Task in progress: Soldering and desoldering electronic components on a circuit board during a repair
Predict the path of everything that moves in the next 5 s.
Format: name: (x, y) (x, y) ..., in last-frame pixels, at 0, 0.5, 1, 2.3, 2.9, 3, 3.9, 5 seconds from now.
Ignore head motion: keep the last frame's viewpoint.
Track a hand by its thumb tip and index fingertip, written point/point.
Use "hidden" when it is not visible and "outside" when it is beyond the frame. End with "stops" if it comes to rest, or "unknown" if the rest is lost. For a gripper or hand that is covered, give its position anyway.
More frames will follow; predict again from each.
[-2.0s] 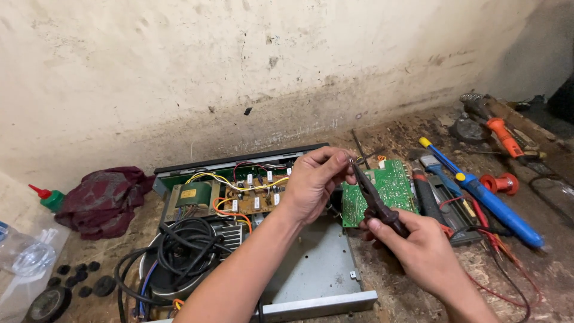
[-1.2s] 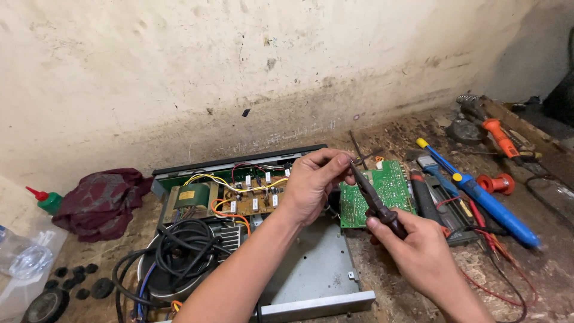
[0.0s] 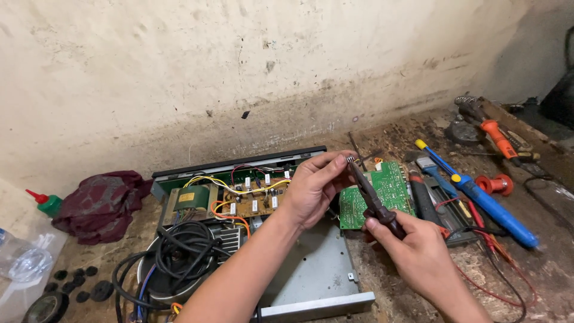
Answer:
dark long-nose pliers: (377, 206) (376, 208) (375, 208) (374, 208) (440, 186) (457, 185) hidden hidden
small black IC chip: (350, 160) (350, 159) (350, 160) (351, 159) (329, 143) (329, 141) (360, 170) hidden
orange and black utility knife: (423, 199) (423, 199) (423, 199) (423, 199) (423, 199) (423, 199) (454, 192) (371, 127)
left hand: (343, 160)/(352, 156) (343, 161)/(353, 156) (344, 162)/(354, 156) (344, 162)/(353, 155) (324, 147)/(327, 142) (323, 149)/(324, 143) (359, 173)/(356, 160) (323, 139)/(323, 134)
right hand: (371, 223)/(367, 234) (373, 224)/(360, 237) (374, 223)/(364, 245) (371, 221)/(361, 243) (428, 199)/(436, 202) (447, 198)/(461, 200) (470, 199)/(462, 176) (373, 127)/(370, 116)

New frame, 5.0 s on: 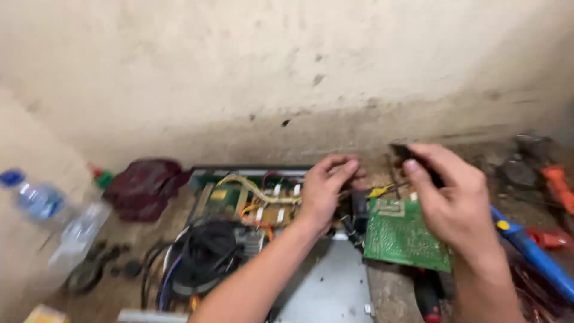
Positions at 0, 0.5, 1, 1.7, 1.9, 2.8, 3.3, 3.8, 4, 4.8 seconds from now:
orange and black utility knife: (417, 161) (418, 177) (420, 173) (416, 173) (412, 175) (406, 174) (403, 174) (415, 170) (417, 175) (466, 164)
left hand: (361, 159)/(362, 153) (377, 176)/(373, 165) (383, 181)/(381, 169) (380, 179)/(378, 168) (379, 178)/(377, 167) (377, 178)/(376, 167) (378, 179)/(376, 168) (378, 180)/(377, 169) (378, 181)/(377, 169) (385, 248)/(399, 257)
right hand: (417, 155)/(415, 143) (399, 176)/(398, 171) (399, 172)/(401, 167) (393, 172)/(396, 167) (392, 170)/(395, 166) (388, 170)/(391, 167) (387, 170)/(391, 166) (393, 165)/(397, 166) (392, 169)/(395, 167) (452, 162)/(460, 160)

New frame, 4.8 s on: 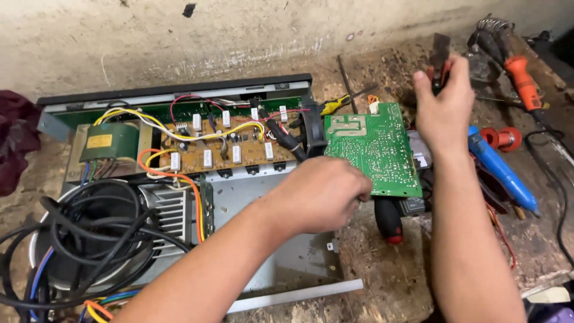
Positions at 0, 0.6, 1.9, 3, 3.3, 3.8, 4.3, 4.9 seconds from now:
orange and black utility knife: (439, 72) (457, 179) stops
green and brown circuit board: (373, 151) (371, 152) (373, 153) (372, 154) (377, 154) (388, 151) (375, 155) (371, 158)
orange soldering iron: (522, 81) (522, 81) (522, 81) outside outside outside outside (435, 314)
left hand: (342, 192)/(357, 199) (331, 212)/(343, 217) (348, 221)/(355, 221) (350, 218)/(352, 222) (343, 218)/(354, 229) (357, 223)/(362, 225) (334, 217)/(357, 223) (331, 216)/(350, 221)
right hand: (427, 69)/(439, 64) (410, 193)/(403, 177) (470, 123)/(473, 108) outside outside outside (442, 317)/(454, 287) (419, 305)/(430, 271)

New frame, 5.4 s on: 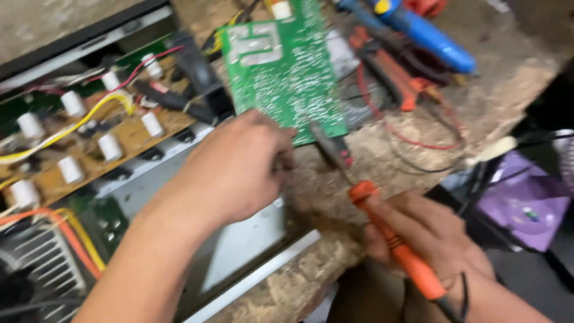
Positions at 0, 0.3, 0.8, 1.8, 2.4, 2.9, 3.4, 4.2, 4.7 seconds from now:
green and brown circuit board: (283, 79) (287, 75) (290, 74) (275, 78) (274, 79) (275, 79) (275, 78) (285, 72) (306, 59)
orange soldering iron: (387, 230) (396, 236) (403, 241) (389, 234) (387, 238) (388, 237) (388, 236) (418, 219) (448, 44)
left hand: (268, 177)/(287, 171) (274, 174)/(291, 173) (275, 173)/(286, 180) (261, 175)/(288, 173) (261, 174)/(289, 171) (261, 177)/(288, 171) (263, 175)/(288, 169) (268, 176)/(288, 170) (284, 172)/(292, 172)
right hand: (373, 229)/(372, 203) (373, 228)/(374, 204) (375, 226)/(377, 207) (373, 217)/(377, 203) (369, 223)/(374, 205) (371, 220)/(375, 203) (370, 221)/(377, 204) (398, 203)/(410, 184) unknown

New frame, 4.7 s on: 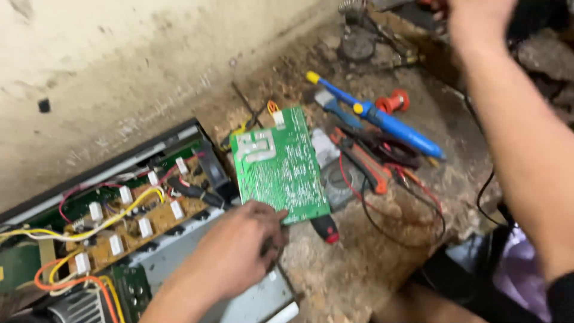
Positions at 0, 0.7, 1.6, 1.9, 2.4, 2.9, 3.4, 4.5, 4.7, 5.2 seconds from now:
small black IC chip: hidden hidden hidden hidden (320, 260) (330, 253) (325, 254) (328, 190) (321, 191) (331, 178)
green and brown circuit board: (279, 170) (287, 168) (275, 190) (275, 190) (275, 190) (275, 190) (275, 190) (270, 193) (260, 195) (277, 188)
orange soldering iron: (383, 156) (400, 23) (400, 23) (400, 23) (400, 23) (400, 23) (400, 23) (400, 23) hidden hidden
left hand: (268, 252)/(275, 253) (275, 253)/(283, 250) (280, 223)/(282, 213) (279, 218)/(279, 200) (319, 272)/(315, 251) (320, 266)/(324, 247) (320, 262)/(321, 246) (244, 186)/(252, 175) (233, 175)/(248, 174) (276, 223)/(261, 177)

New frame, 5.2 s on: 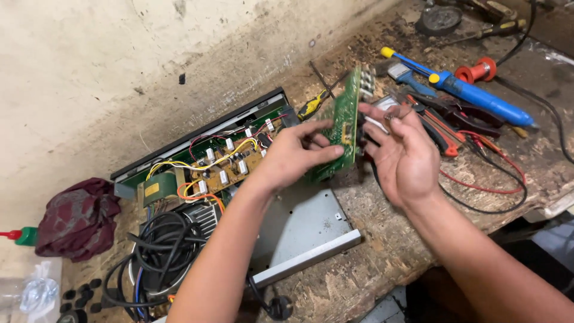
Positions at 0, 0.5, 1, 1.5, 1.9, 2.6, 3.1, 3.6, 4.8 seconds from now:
small black IC chip: (390, 117) (307, 181) (307, 157) (275, 168) (272, 172) (261, 188) (265, 187) (266, 190) (263, 191)
green and brown circuit board: (345, 126) (277, 147) (254, 154) (248, 170) (245, 175) (243, 171) (241, 175) stops
left hand: (342, 156)/(332, 125) (293, 111)/(293, 115) (219, 117)/(237, 99) (215, 142)/(228, 122) (215, 143)/(229, 127) (215, 146)/(220, 136) (209, 143)/(232, 128) stops
right hand: (393, 122)/(388, 114) (309, 184)/(306, 182) (308, 161)/(306, 153) (277, 173)/(278, 164) (273, 177)/(272, 164) (268, 192)/(258, 181) (271, 191)/(261, 181) (274, 198)/(266, 174) (268, 198)/(260, 187)

